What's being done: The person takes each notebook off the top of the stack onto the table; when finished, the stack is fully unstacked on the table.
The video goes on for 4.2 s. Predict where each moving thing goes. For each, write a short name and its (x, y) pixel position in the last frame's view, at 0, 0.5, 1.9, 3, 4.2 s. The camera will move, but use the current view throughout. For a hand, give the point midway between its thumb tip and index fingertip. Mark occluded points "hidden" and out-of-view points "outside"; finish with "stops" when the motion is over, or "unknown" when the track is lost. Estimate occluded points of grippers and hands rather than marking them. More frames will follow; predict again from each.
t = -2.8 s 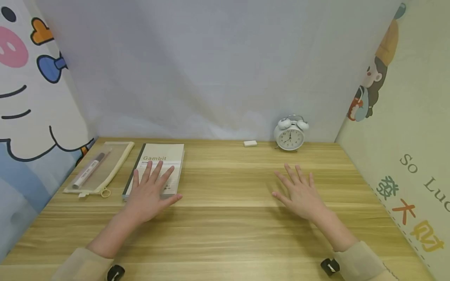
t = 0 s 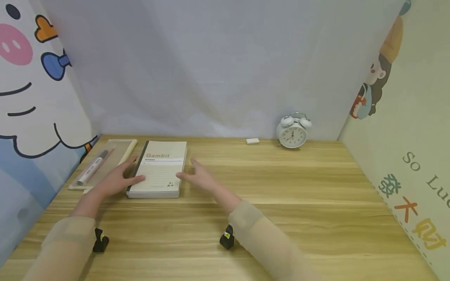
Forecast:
cream Gambit notebook: (160, 165) (159, 165) (167, 155) (209, 161) (212, 171)
left hand: (143, 164) (144, 165) (150, 154) (190, 165) (193, 176)
right hand: (185, 164) (177, 169) (188, 160) (226, 163) (226, 176)

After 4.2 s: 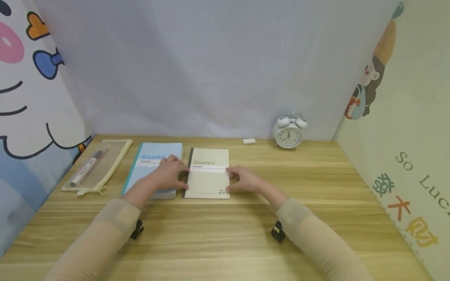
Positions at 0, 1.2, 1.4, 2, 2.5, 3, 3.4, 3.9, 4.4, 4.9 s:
light blue Gambit notebook: (155, 166) (155, 166) (155, 166) (155, 166) (155, 166) (156, 163) (163, 158) (174, 154) (189, 153) (209, 153)
left hand: (190, 176) (146, 162) (142, 163) (140, 167) (141, 167) (143, 160) (147, 155) (157, 150) (169, 150) (188, 151)
right hand: (223, 177) (192, 165) (185, 167) (173, 171) unknown

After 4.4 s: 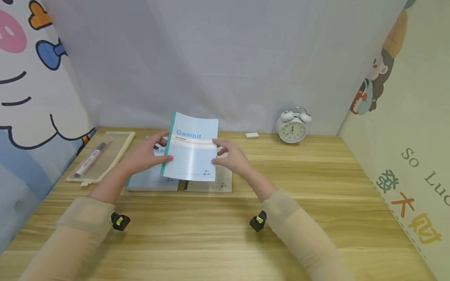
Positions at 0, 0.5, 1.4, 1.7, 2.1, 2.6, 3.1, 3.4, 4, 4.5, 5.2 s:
light blue Gambit notebook: (192, 147) (212, 147) (248, 157) (254, 160) (257, 165) stops
left hand: (172, 144) (191, 144) (226, 155) (232, 159) (236, 164) (238, 168) (234, 163) (227, 155) (187, 141) (155, 147) (139, 154)
right hand: (210, 149) (229, 149) (261, 158) (266, 161) (268, 166) (268, 167) (264, 160) (257, 154) (234, 146) (205, 151) (184, 162)

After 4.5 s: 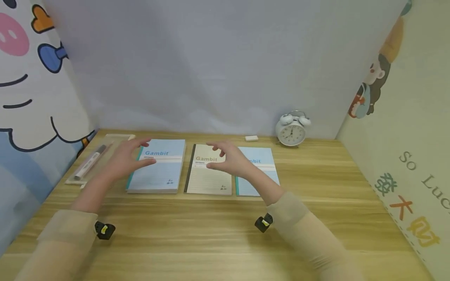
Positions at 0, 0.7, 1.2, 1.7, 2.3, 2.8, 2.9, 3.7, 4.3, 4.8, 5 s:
light blue Gambit notebook: (158, 163) (158, 163) (158, 163) (158, 162) (159, 160) (163, 156) (165, 155) (180, 141) (202, 130) (228, 127) (239, 127)
left hand: (155, 149) (139, 156) (141, 162) (143, 163) (144, 158) (153, 154) (153, 152) (159, 138) (177, 130) (203, 127) (213, 128)
right hand: (205, 153) (184, 165) (176, 170) (175, 171) (177, 170) (181, 166) (183, 165) (200, 148) (222, 140) (246, 137) (255, 137)

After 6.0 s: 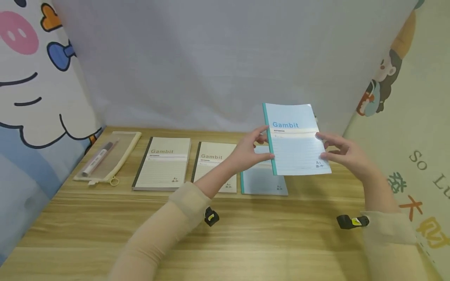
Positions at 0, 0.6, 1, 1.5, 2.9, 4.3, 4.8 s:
light blue Gambit notebook: (295, 138) (309, 154) (312, 164) (311, 170) stops
left hand: (267, 140) (282, 155) (287, 165) (287, 172) (257, 164) (167, 152) (154, 152)
right hand: (310, 145) (322, 159) (323, 168) (322, 175) (306, 152) (214, 144) (189, 155)

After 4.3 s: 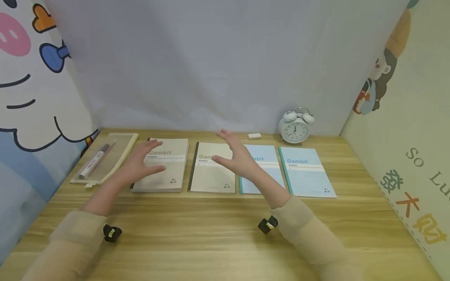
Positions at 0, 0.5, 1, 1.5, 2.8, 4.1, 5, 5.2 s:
cream Gambit notebook: (162, 162) (162, 162) (162, 162) (162, 162) (160, 160) (155, 206) (148, 235) (146, 234)
left hand: (165, 154) (151, 154) (149, 158) (148, 159) (142, 149) (141, 188) (135, 214) (135, 213)
right hand: (212, 145) (187, 155) (177, 167) (177, 168) (182, 156) (179, 194) (173, 220) (172, 218)

